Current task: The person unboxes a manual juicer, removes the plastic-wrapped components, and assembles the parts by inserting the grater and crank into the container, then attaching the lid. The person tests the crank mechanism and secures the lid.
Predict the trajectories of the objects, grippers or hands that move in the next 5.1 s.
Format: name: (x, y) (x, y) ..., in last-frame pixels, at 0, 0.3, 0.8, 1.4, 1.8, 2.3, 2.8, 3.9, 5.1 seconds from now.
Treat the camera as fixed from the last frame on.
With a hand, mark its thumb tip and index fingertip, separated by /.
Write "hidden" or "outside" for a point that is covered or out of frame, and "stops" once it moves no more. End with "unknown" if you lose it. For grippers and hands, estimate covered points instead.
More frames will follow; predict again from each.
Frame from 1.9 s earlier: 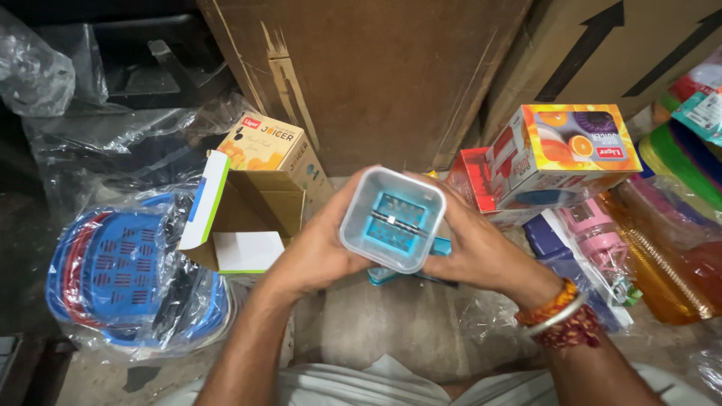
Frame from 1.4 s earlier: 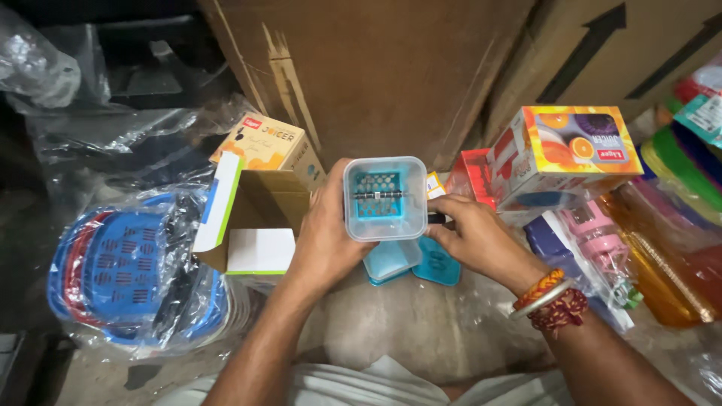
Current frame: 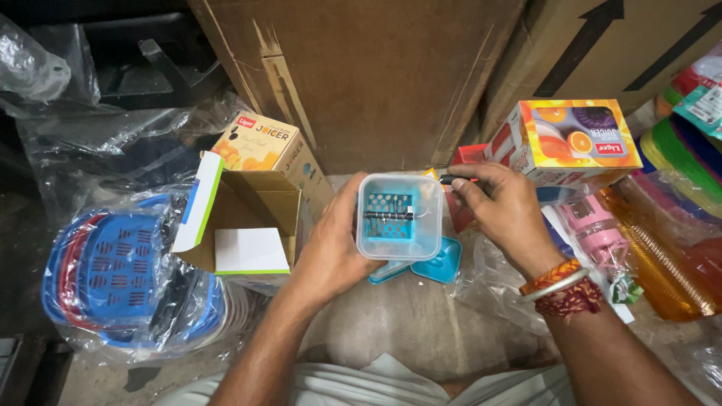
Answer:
left hand: (395, 246)/(370, 175) (399, 251)/(378, 180) (396, 244)/(372, 176) (395, 244)/(367, 175) (392, 249)/(376, 183) (391, 253)/(373, 179) (387, 250)/(369, 178) (402, 257)/(379, 188) (380, 220)/(360, 193)
right hand: (460, 184)/(454, 172) (456, 195)/(453, 175) (443, 248)/(438, 233) (466, 204)/(454, 195) (460, 193)/(451, 180) (449, 222)/(446, 203) (460, 212)/(453, 205) (454, 208)/(449, 181) (438, 192)/(436, 173)

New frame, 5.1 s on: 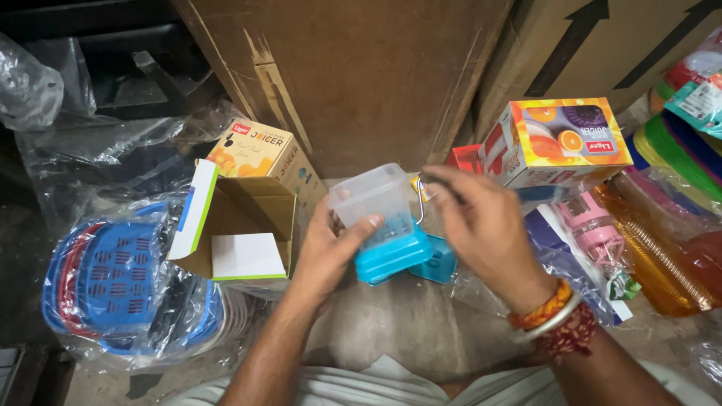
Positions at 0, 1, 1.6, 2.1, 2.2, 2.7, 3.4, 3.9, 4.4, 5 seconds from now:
clear juicer hopper with blue grater and crank: (380, 220) (370, 207) (387, 218) (381, 221) (382, 220) (391, 205) (420, 168) (430, 177) (440, 185) (446, 186)
clear container with blue base: (385, 271) (385, 271) (385, 271) (364, 265) (361, 267) (345, 253) (365, 256) (370, 256) (344, 237) (343, 238)
left hand: (375, 221)/(356, 194) (376, 221)/(345, 191) (397, 254)/(356, 197) (379, 287)/(330, 230) (381, 287)/(336, 228) (373, 263)/(340, 209) (385, 245)/(359, 191) (387, 249)/(366, 191) (399, 267)/(357, 193) (403, 271)/(363, 192)
right hand: (431, 192)/(430, 173) (443, 211)/(443, 196) (413, 249)/(408, 222) (409, 243)/(407, 234) (408, 243)/(406, 235) (418, 223)/(420, 212) (440, 165)/(462, 140) (442, 170)/(448, 164) (448, 172)/(450, 180) (453, 166)/(456, 176)

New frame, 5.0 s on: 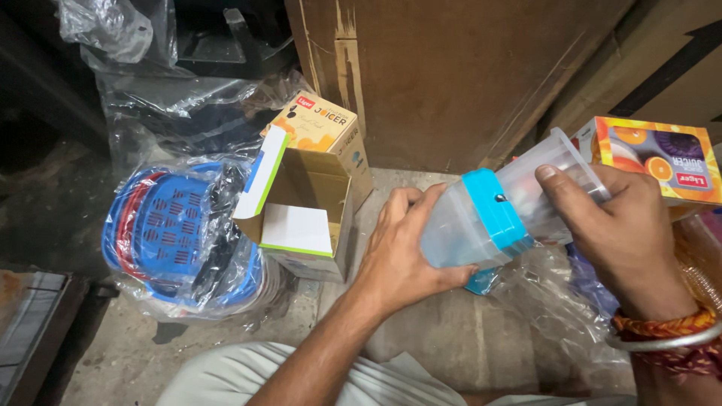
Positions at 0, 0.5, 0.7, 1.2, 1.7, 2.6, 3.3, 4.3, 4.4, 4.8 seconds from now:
clear juicer hopper with blue grater and crank: (534, 195) (534, 195) (534, 195) (536, 193) (541, 187) (559, 190) (528, 199) (540, 194) (540, 196) (529, 199)
clear container with blue base: (457, 230) (456, 230) (455, 231) (455, 229) (460, 232) (451, 246) (442, 250) stops
left hand: (470, 275)/(442, 187) (468, 276)/(442, 184) (469, 275)/(443, 184) (471, 273)/(447, 182) (472, 283)/(453, 185) (455, 262)/(434, 195) (456, 268)/(437, 195) (450, 259)/(434, 196) (451, 261)/(434, 196) (453, 264)/(429, 191)
right hand: (550, 176)/(546, 187) (551, 178)/(538, 185) (549, 179)/(534, 184) (550, 179)/(539, 186) (557, 175)/(541, 181) (578, 189)/(575, 168) (556, 210)/(545, 200) (572, 204)/(557, 183) (571, 201)/(555, 184) (558, 208)/(544, 191)

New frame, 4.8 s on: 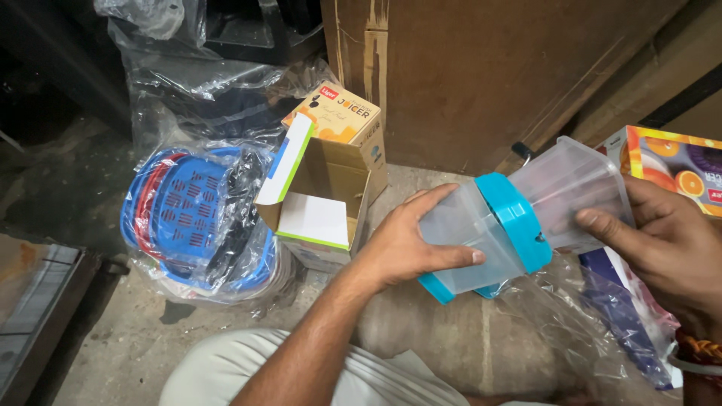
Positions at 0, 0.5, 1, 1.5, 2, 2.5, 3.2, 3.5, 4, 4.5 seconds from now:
clear juicer hopper with blue grater and crank: (555, 203) (555, 203) (544, 206) (530, 207) (527, 210) (523, 212) (505, 207) (484, 195) (474, 137) (438, 151)
clear container with blue base: (466, 245) (468, 246) (468, 252) (456, 254) (453, 258) (460, 264) (461, 273) (466, 262) (497, 243) (466, 242)
left hand: (476, 263)/(453, 188) (480, 266)/(469, 186) (478, 265)/(471, 199) (467, 225)/(460, 198) (462, 229)/(460, 202) (479, 278)/(450, 189) (472, 276)/(448, 180) (466, 271)/(449, 183) (456, 211)/(460, 167) (433, 166)/(442, 157)
right hand: (587, 214)/(571, 196) (583, 209)/(567, 193) (575, 209)/(559, 193) (555, 209)/(542, 193) (549, 213)/(537, 194) (543, 213)/(533, 206) (508, 234)/(515, 204) (600, 187)/(571, 148) (533, 218)/(495, 195) (462, 230)/(494, 171)

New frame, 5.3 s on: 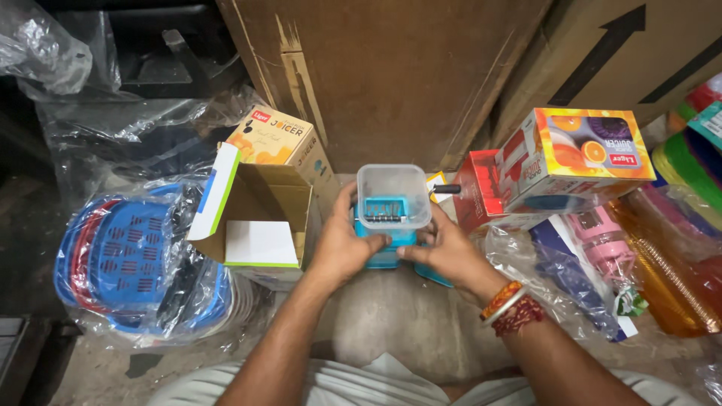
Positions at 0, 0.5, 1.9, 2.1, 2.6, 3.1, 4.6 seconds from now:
clear juicer hopper with blue grater and crank: (391, 203) (395, 220) stops
clear container with blue base: (382, 253) (386, 267) (389, 261) stops
left hand: (386, 240)/(360, 183) (399, 263)/(354, 181) (406, 246)/(368, 182) stops
right hand: (401, 252)/(407, 202) (438, 219)/(441, 198) (457, 205)/(452, 194) (430, 245)/(428, 233) (440, 223)/(437, 207) (455, 211)/(448, 191) (441, 277)/(438, 264)

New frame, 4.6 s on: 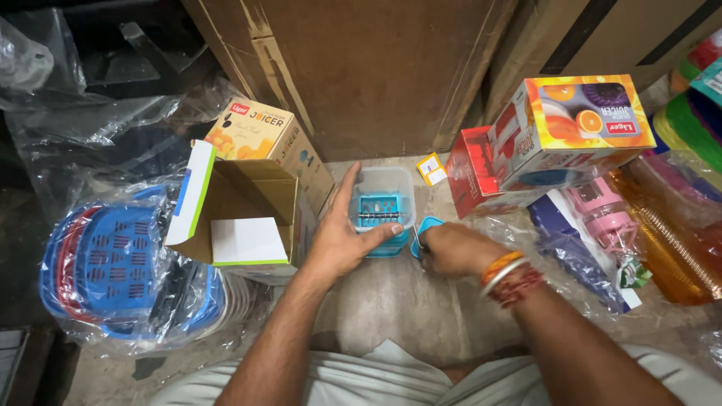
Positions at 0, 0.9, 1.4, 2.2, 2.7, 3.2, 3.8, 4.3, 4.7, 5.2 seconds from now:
right hand: (436, 259)/(432, 246) (437, 208)/(429, 191) (440, 199)/(429, 174) (428, 236)/(424, 226) (438, 204)/(432, 165) (437, 262)/(437, 252) (446, 226)/(435, 199) (465, 180)/(461, 154) (444, 209)/(442, 166) (432, 246)/(435, 243)

